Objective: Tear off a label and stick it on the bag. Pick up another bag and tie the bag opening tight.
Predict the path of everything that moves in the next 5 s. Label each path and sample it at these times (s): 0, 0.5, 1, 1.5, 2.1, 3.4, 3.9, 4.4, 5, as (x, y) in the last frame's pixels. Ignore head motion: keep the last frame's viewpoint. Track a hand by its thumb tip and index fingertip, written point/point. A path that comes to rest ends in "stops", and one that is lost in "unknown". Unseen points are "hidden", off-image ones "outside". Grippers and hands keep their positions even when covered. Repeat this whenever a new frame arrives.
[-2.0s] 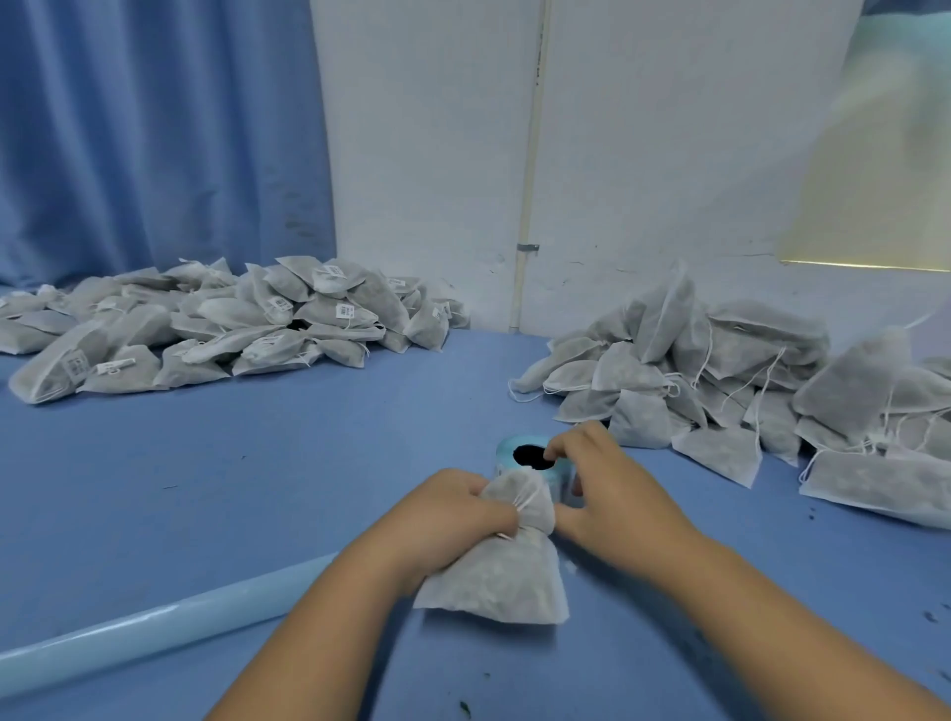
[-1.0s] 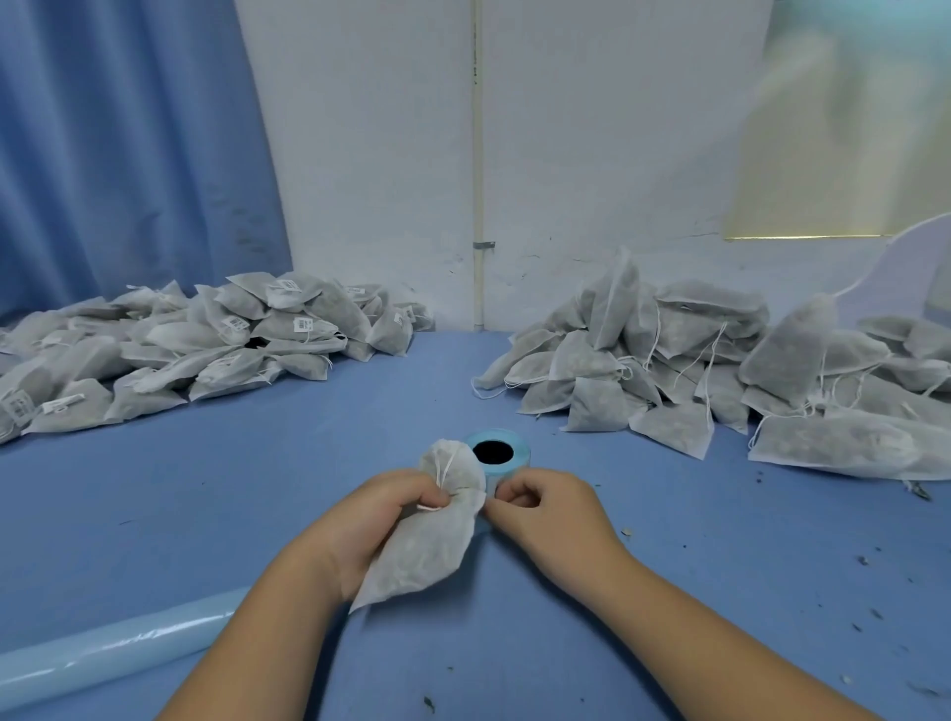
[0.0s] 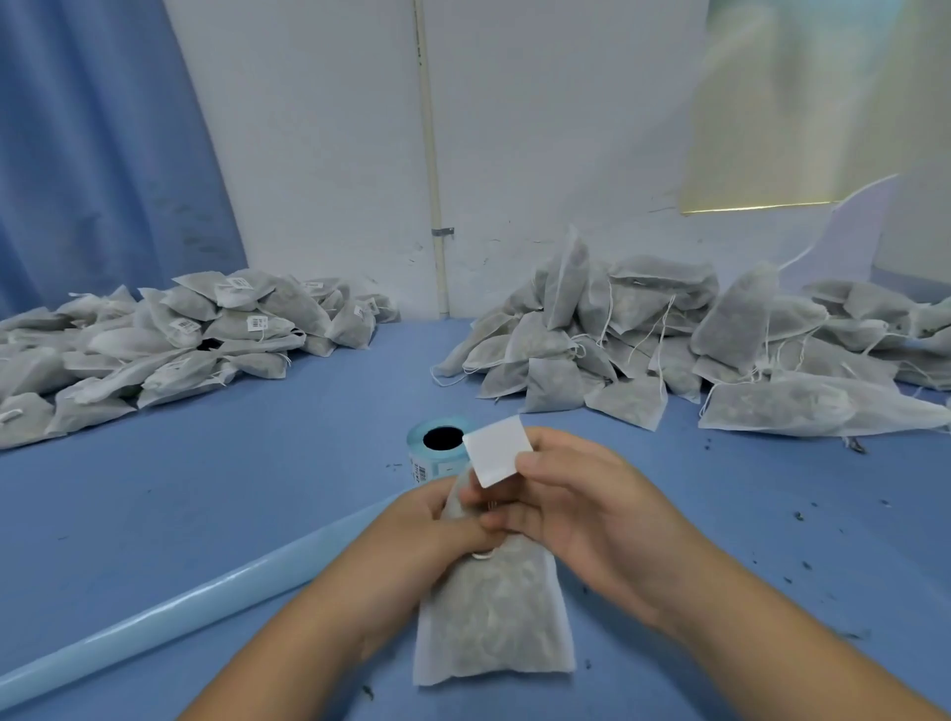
white mesh drawstring bag: (493, 595) (508, 583) (481, 535) (478, 542) (469, 521) (273, 336) (276, 375) stops
white barcode label: (498, 450) (504, 437) (497, 466) (490, 495) (465, 485) (277, 311) (286, 364) stops
left hand: (507, 530)/(519, 516) (508, 572)/(526, 519) (502, 528)/(492, 479) (497, 522)/(495, 472) (471, 490)/(474, 466) (241, 422)/(295, 420) (432, 471)/(448, 469) (600, 395)/(601, 383) (642, 393)/(615, 392)
right hand: (512, 465)/(472, 464) (526, 451)/(505, 439) (522, 490)/(507, 442) (492, 518)/(463, 478) (475, 511)/(463, 451) (306, 350)/(307, 360) (588, 454)/(570, 458) (694, 418)/(683, 417) (699, 418)/(699, 418)

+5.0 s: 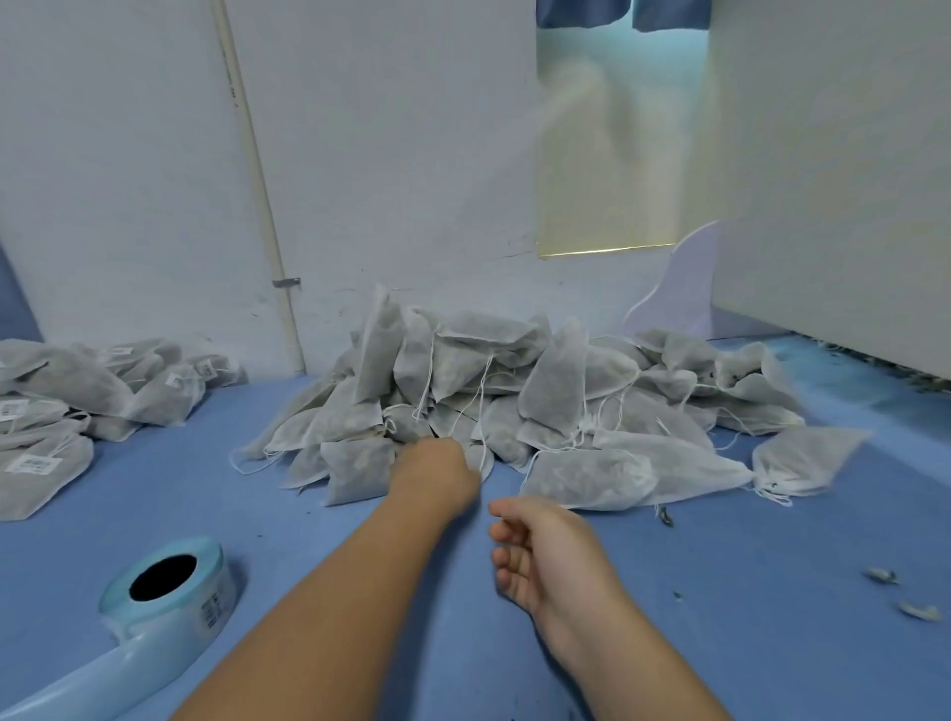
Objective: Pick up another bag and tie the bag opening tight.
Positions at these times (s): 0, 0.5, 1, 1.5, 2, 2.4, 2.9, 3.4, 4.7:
white mesh drawstring bag: (474, 461) (461, 502) (339, 656) (247, 657) outside outside outside outside outside
left hand: (465, 466)/(442, 465) (453, 501)/(450, 480) (338, 595)/(334, 646) (223, 635)/(280, 592) (285, 720)/(341, 621) outside (292, 540)/(333, 530) (348, 641)/outside (302, 668)/(310, 713)
right hand: (488, 511)/(488, 511) (510, 509)/(509, 510) (456, 518)/(447, 501) (354, 595)/(336, 649) (271, 685)/outside (326, 608)/(314, 663) (323, 594)/(311, 635) (374, 560)/(363, 612) (291, 709)/(309, 702)

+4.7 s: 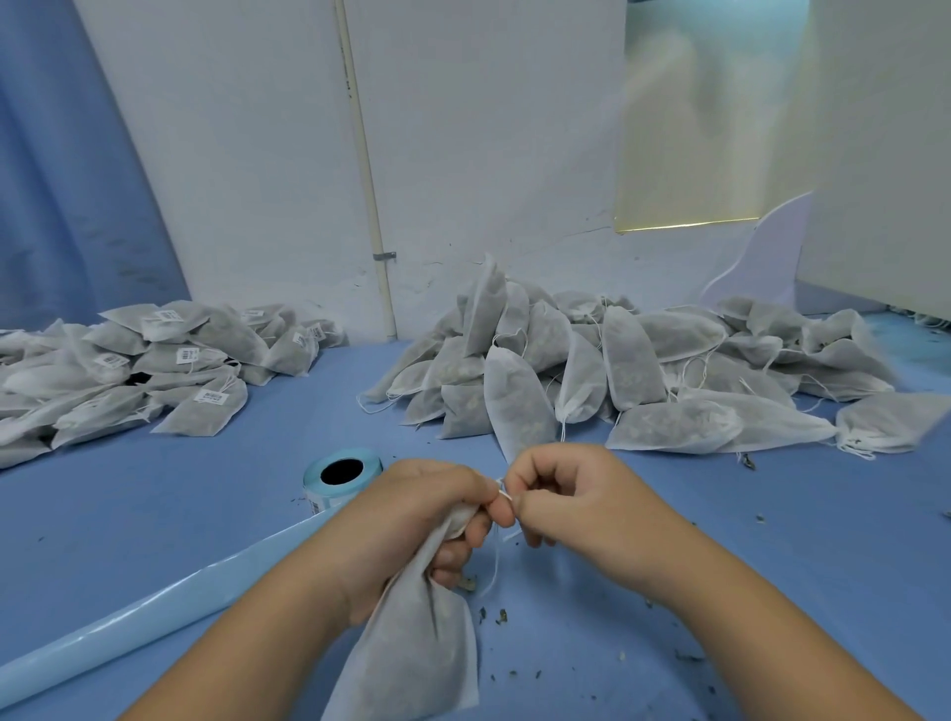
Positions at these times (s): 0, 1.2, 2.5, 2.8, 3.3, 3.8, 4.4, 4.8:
white mesh drawstring bag: (416, 639) (376, 649) (379, 625) (384, 626) (383, 650) (372, 644) (420, 595) (433, 561)
left hand: (499, 500)/(504, 529) (485, 508)/(480, 548) (470, 498)/(460, 539) (482, 496)/(459, 530) (472, 493)/(475, 526) (468, 494)/(471, 513) (478, 565)/(477, 506) (438, 491)/(403, 546)
right hand: (503, 515)/(505, 520) (493, 516)/(461, 513) (462, 515)/(467, 534) (465, 518)/(476, 530) (474, 517)/(473, 536) (510, 460)/(525, 474) (564, 437)/(571, 438) (547, 422)/(556, 439)

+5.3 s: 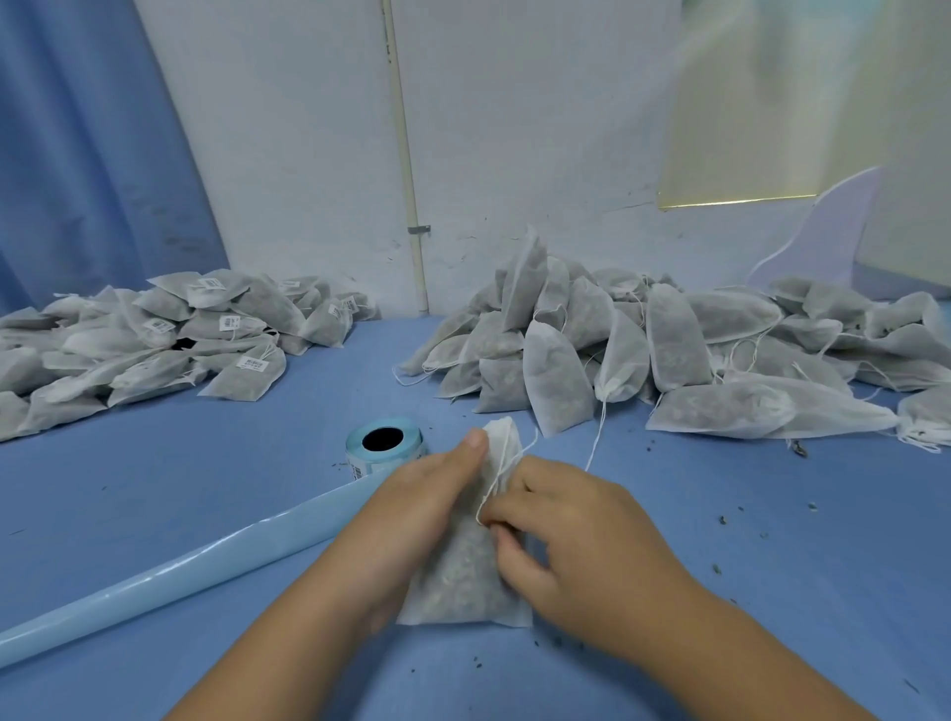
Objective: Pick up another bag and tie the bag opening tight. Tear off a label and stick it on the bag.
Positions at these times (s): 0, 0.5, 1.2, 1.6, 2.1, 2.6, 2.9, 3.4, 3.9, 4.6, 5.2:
blue label roll with trailing backing strip: (383, 449) (383, 449) (366, 456) (353, 457) stops
white mesh drawstring bag: (468, 547) (259, 504) (281, 584) (240, 582) (294, 537) (291, 552) (292, 554) (295, 548) (389, 585) (399, 571) (368, 563)
white barcode label: hidden hidden hidden (356, 496) (355, 496) (361, 490) (359, 493) (397, 504) (399, 438) (404, 439) (388, 479)
left hand: (494, 437)/(510, 490) (267, 460)/(278, 457) (283, 514)/(268, 536) (226, 499)/(213, 526) (290, 501)/(304, 498) (297, 514)/(310, 518) (296, 521)/(311, 526) (285, 498)/(284, 500) (391, 525)/(413, 500) (376, 551)/(407, 514) (377, 541)/(398, 495)
right hand: (495, 531)/(478, 535) (481, 526)/(447, 515) (409, 467)/(364, 436) (379, 481)/(360, 468) (351, 502)/(358, 496) (349, 501)/(353, 513) (341, 501)/(363, 524) (412, 506)/(409, 513) (403, 456)/(375, 451) (415, 450)/(407, 429) (400, 516)/(379, 470)

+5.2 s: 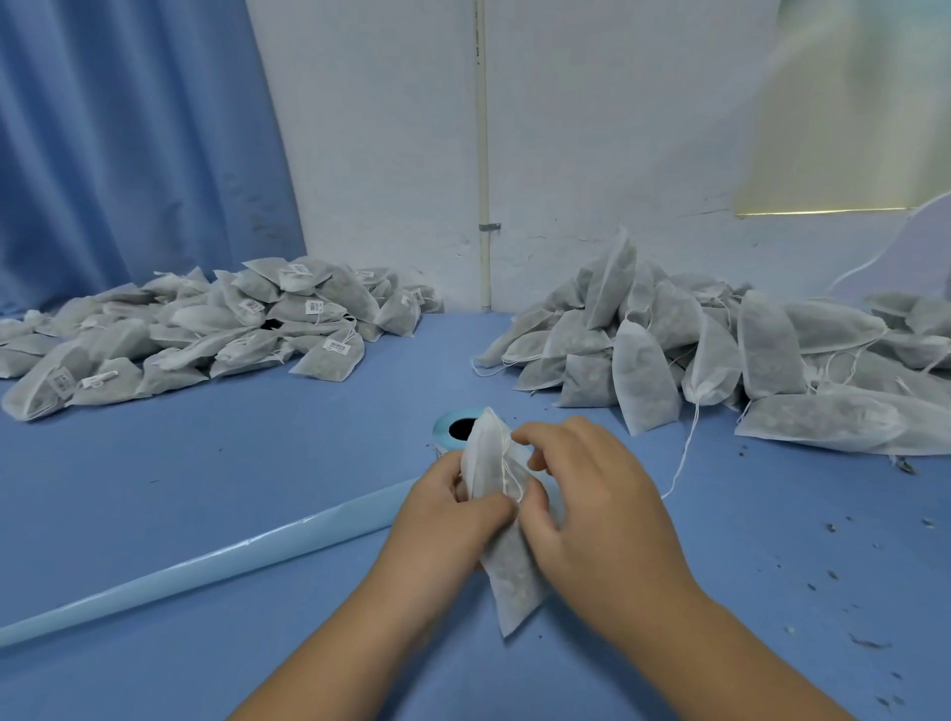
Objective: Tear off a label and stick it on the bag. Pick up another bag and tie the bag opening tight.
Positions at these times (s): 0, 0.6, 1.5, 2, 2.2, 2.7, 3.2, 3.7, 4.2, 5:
white mesh drawstring bag: (505, 532) (511, 546) (556, 531) (524, 539) (517, 543) (494, 532) (467, 490) (288, 268) (259, 295) (259, 295)
white barcode label: (517, 458) (502, 489) (545, 486) (526, 504) (514, 498) (510, 487) (459, 444) (355, 356) (266, 281) (266, 281)
left hand: (513, 513)/(523, 474) (496, 514)/(530, 496) (539, 520)/(546, 492) (530, 485)/(541, 490) (518, 468)/(539, 482) (514, 457)/(514, 477) (417, 435)/(434, 444) (213, 416)/(229, 409) (446, 377)/(457, 375) (588, 447)/(612, 444)
right hand: (538, 491)/(517, 447) (513, 507)/(486, 481) (527, 465)/(532, 495) (523, 461)/(559, 510) (517, 456)/(525, 516) (486, 506)/(482, 510) (437, 496)/(440, 482) (306, 306)/(322, 284) (505, 399)/(494, 400) (652, 421)/(636, 397)

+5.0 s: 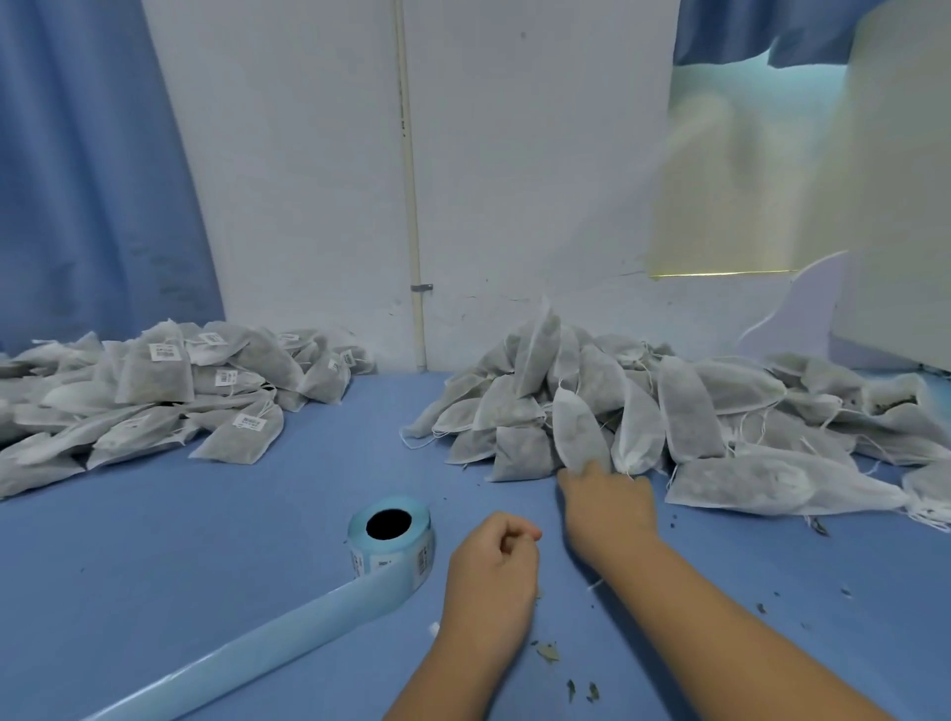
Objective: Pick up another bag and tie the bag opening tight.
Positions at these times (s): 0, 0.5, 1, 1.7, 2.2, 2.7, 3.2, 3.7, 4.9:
white mesh drawstring bag: (581, 437) (522, 503) (548, 632) (558, 649) (594, 594) (529, 616) (562, 624) (556, 659) outside
left hand: (517, 537)/(542, 535) (532, 488)/(528, 493) (571, 566)/(622, 593) (614, 579)/(623, 559) (618, 605)/(654, 547) (607, 568)/(627, 608) (580, 534)/(609, 569) (597, 574)/(619, 611) (587, 605)/(589, 629)
right hand: (584, 496)/(568, 468) (572, 582)/(562, 583) (620, 502)/(615, 462) (630, 548)/(635, 566) (611, 551)/(620, 568) (615, 543)/(617, 545) (588, 589)/(583, 606) (609, 554)/(611, 585) (583, 609)/(585, 624)

